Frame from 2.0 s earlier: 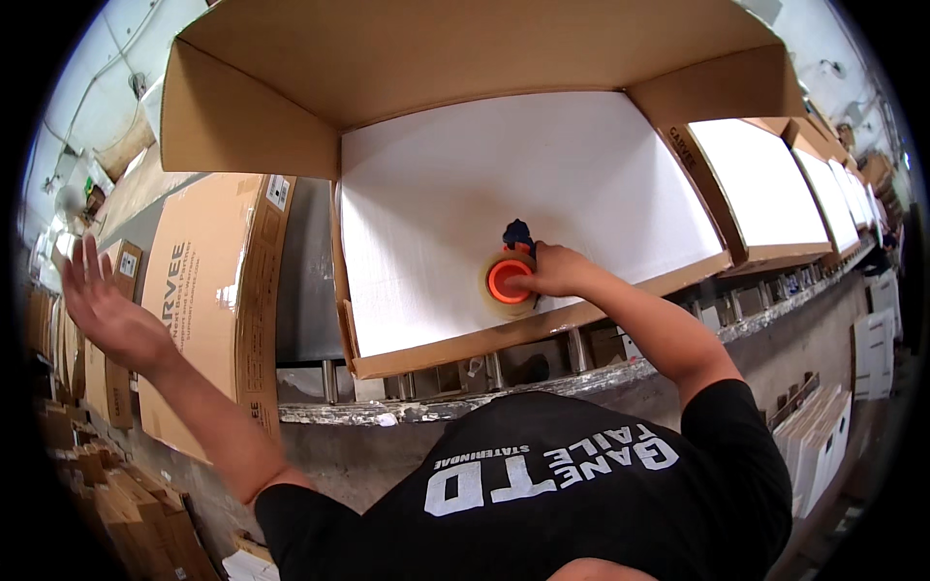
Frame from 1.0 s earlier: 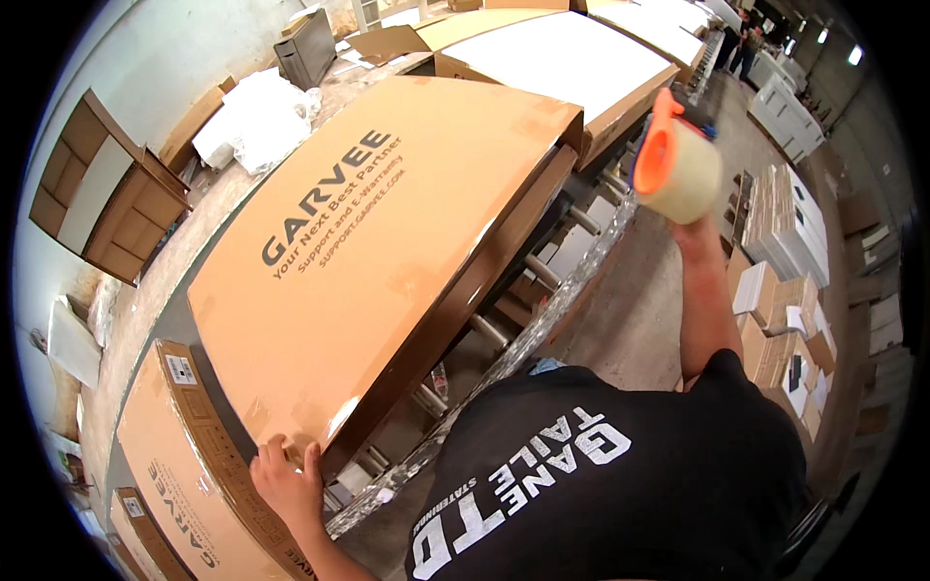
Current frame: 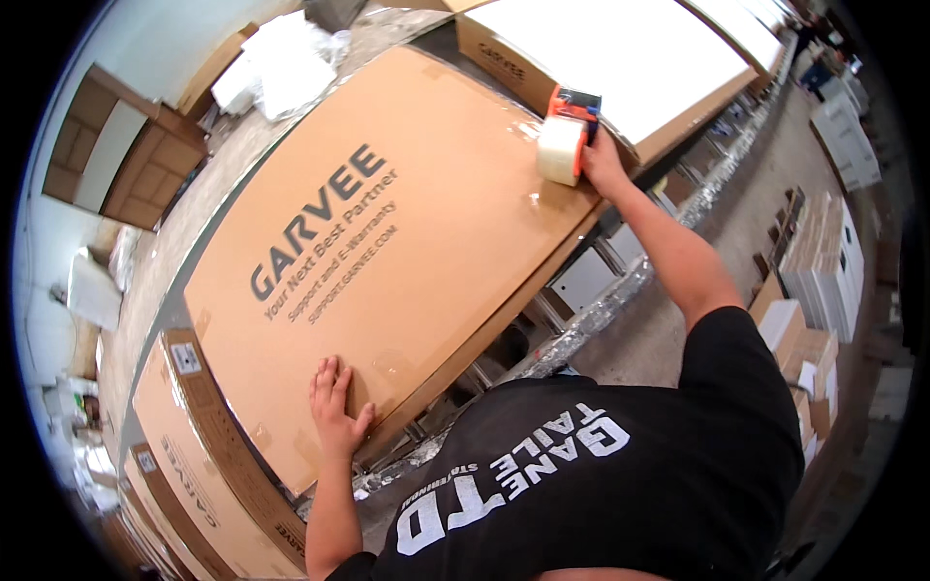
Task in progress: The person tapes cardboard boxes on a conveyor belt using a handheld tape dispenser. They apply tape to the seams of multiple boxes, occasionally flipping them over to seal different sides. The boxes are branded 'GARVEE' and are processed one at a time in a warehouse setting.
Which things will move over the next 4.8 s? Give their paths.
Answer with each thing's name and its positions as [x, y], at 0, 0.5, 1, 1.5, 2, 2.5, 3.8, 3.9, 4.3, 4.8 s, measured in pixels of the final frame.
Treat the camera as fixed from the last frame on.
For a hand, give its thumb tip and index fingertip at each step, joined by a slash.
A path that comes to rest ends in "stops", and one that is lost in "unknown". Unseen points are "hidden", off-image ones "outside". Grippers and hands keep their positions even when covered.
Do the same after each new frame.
orange and blue tape dispenser: [567, 137] [559, 163] [518, 183] [531, 200] [546, 219] [561, 240] [611, 322] [592, 351] [595, 378] [590, 383]
large GARVEE cardboard box: [381, 261] [383, 264] [380, 241] [353, 259] [362, 262] [381, 263] [402, 316] [392, 322] [394, 312] [380, 323]
left hand: [379, 411]/[351, 372] [378, 442]/[355, 405] [396, 431]/[371, 414] [290, 417]/[269, 425] [269, 422]/[279, 435] [237, 419]/[252, 428] [456, 506]/[444, 477] [461, 494]/[466, 465] [465, 490]/[482, 463] [464, 494]/[477, 464]
right hand: [566, 136]/[567, 120] [561, 157]/[560, 134] [453, 223]/[458, 202] [343, 331]/[343, 316] [353, 299]/[354, 293] [479, 232]/[466, 231] [594, 312]/[610, 291] [590, 336]/[613, 309] [594, 361]/[624, 327] [649, 469]/[645, 460]

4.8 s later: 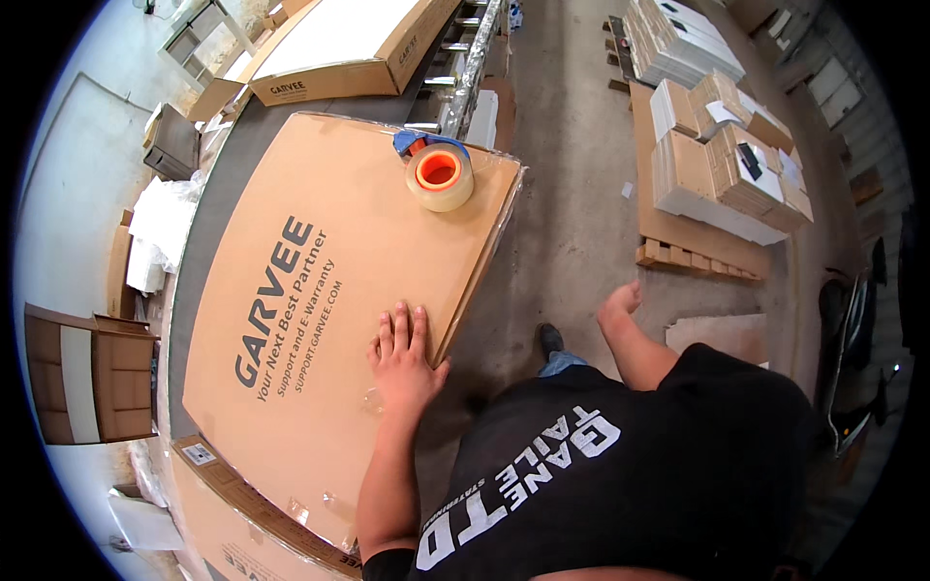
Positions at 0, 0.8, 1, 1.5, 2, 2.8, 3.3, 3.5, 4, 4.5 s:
orange and blue tape dispenser: [436, 168] [439, 160] [461, 171] [556, 249] [510, 255] [563, 350] [417, 454] [416, 435] [511, 400] [332, 547]
large GARVEE cardboard box: [328, 317] [325, 321] [322, 324] [327, 323] [324, 320] [320, 344] [308, 363] [304, 370] [293, 390] [284, 428]
left hand: [443, 361]/[417, 307] [441, 348]/[419, 295] [439, 350]/[416, 298] [443, 348]/[421, 299] [447, 346]/[424, 297] [425, 400]/[382, 359] [397, 444]/[335, 426] unknown
right hand: [612, 240]/[609, 245] [449, 157]/[463, 138] [473, 169]/[478, 147] [577, 243]/[553, 205] [527, 261]/[504, 241] [557, 342]/[553, 328] [394, 443]/[377, 414] [387, 419]/[390, 398] [499, 418]/[491, 402] [330, 533]/[318, 507]

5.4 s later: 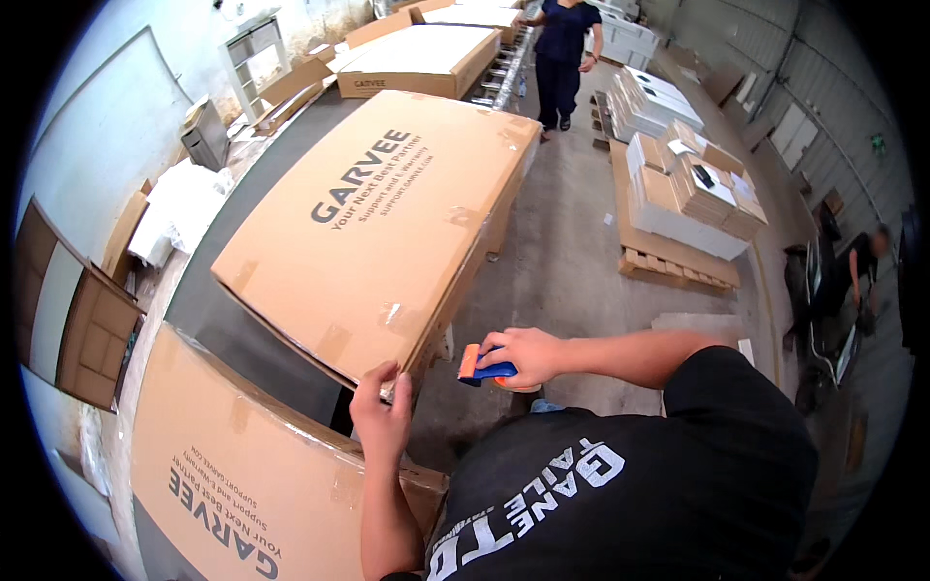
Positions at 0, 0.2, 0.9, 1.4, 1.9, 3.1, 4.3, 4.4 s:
orange and blue tape dispenser: [490, 369] [494, 350] [535, 303] [488, 290] [434, 324] [545, 121] stops
large GARVEE cardboard box: [389, 218] [390, 220] [399, 224] [399, 224] [379, 233] [418, 187] [444, 150] [444, 148]
left hand: [402, 378]/[391, 368] [394, 372]/[405, 386] [457, 332]/[498, 347] [407, 388]/[420, 405] [372, 398]/[381, 414] [367, 369]/[386, 416] [500, 213]/[472, 192] [499, 213]/[471, 192]
right hand: [505, 383]/[483, 368] [522, 368]/[494, 357] [572, 308]/[553, 311] [529, 283]/[503, 303] [470, 317]/[446, 330] [560, 132]/[553, 135] [571, 126]/[556, 126] [567, 127]/[553, 128]

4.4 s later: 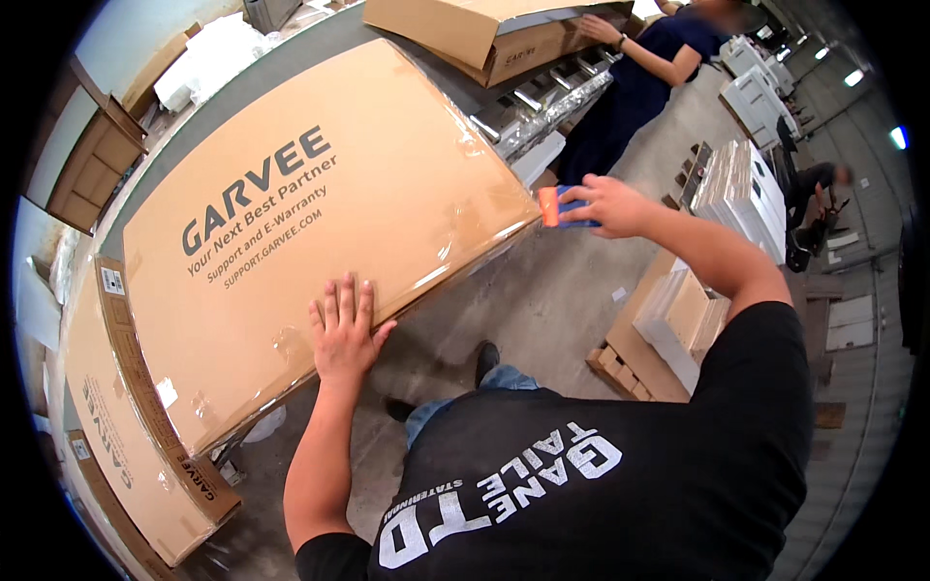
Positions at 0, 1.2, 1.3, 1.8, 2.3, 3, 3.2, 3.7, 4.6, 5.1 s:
orange and blue tape dispenser: [567, 208] [531, 168] [549, 189] [455, 350] [506, 388] [582, 372] [578, 355] [531, 305] [491, 346] [461, 385]
large GARVEE cardboard box: [317, 229] [264, 246] [256, 235] [300, 233] [308, 210] [288, 246] [306, 271] [299, 296] [291, 311] [267, 333]
left hand: [392, 324]/[365, 282] [216, 413]/[200, 411] [197, 409]/[186, 390] [198, 224]/[187, 209] [445, 136]/[432, 100] [458, 178]/[457, 151] [436, 263]/[413, 213] [408, 321]/[360, 288] [391, 383]/[333, 353] [375, 400]/[316, 376]
right hand: [598, 230]/[573, 222] [545, 171]/[526, 165] [557, 196]/[532, 184] [468, 352]/[445, 342] [525, 393]/[512, 368] [597, 373]/[583, 361] [596, 356]/[582, 335] [535, 308]/[511, 276] [474, 349]/[461, 333] [440, 393]/[420, 370]

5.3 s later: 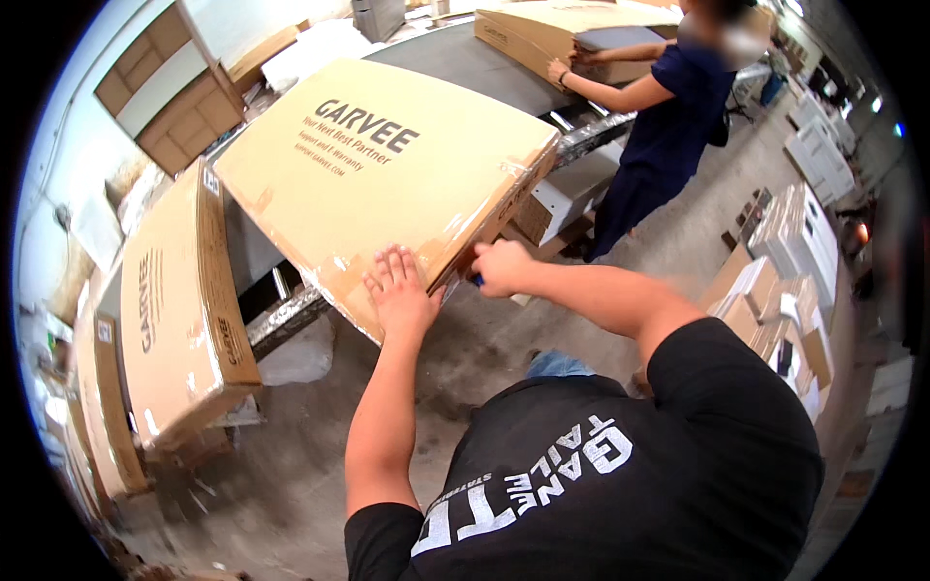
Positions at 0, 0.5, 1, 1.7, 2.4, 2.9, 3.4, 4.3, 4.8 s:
orange and blue tape dispenser: [480, 276] [568, 248] [617, 195] [559, 158] [561, 142] [549, 170] [519, 195] [486, 248] [427, 334]
large GARVEE cardboard box: [385, 182] [405, 156] [444, 127] [471, 105] [479, 103] [478, 115] [483, 154] [398, 176] [382, 179]
left hand: [439, 290]/[397, 250] [461, 252]/[443, 204] [535, 161]/[522, 128] [533, 159]/[517, 133] [524, 170]/[505, 131] [510, 152]/[510, 127] [536, 139]/[533, 141] [475, 180]/[499, 179] [460, 241]/[470, 244]
right hand: [489, 288]/[480, 276] [577, 238]/[565, 235] [624, 186]/[607, 179] [565, 148]/[543, 145] [563, 131]/[547, 129] [555, 158]/[540, 149] [526, 186]/[521, 171] [492, 244]/[498, 222] [438, 335]/[443, 303]

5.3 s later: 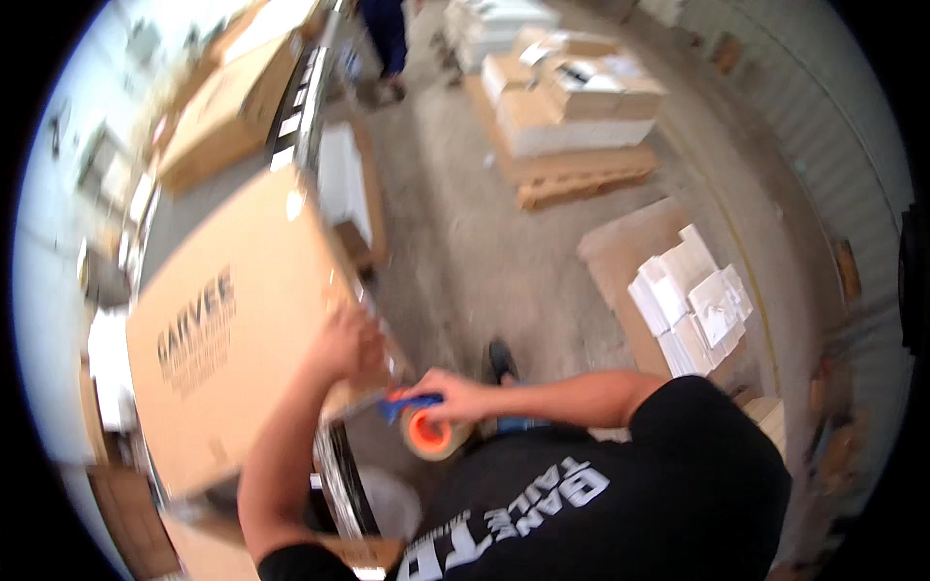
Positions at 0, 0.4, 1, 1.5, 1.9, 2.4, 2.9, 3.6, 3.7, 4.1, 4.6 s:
orange and blue tape dispenser: [427, 421] [428, 415] [497, 384] [498, 385] [494, 383] [489, 382] [461, 344] [457, 390] [499, 360] [566, 304] [532, 241]
large GARVEE cardboard box: [250, 331] [253, 310] [254, 310] [253, 313] [257, 308] [265, 316] [287, 312] [267, 284] [269, 280] [254, 279] [242, 262]
left hand: [382, 345]/[384, 328] [405, 371]/[402, 353] [406, 365]/[407, 351] [410, 365]/[409, 352] [409, 365]/[409, 353] [402, 359]/[406, 349] [380, 340]/[383, 333] [393, 358]/[395, 339] [380, 328]/[378, 311] [340, 229]/[332, 208] [317, 163]/[304, 168]
right hand: [433, 417]/[406, 391] [432, 426]/[413, 411] [497, 383]/[489, 361] [499, 383]/[490, 360] [497, 381]/[490, 359] [497, 377]/[485, 353] [473, 345]/[451, 325] [465, 397]/[445, 380] [501, 367]/[487, 348] [569, 305]/[568, 286] [533, 247]/[530, 230]

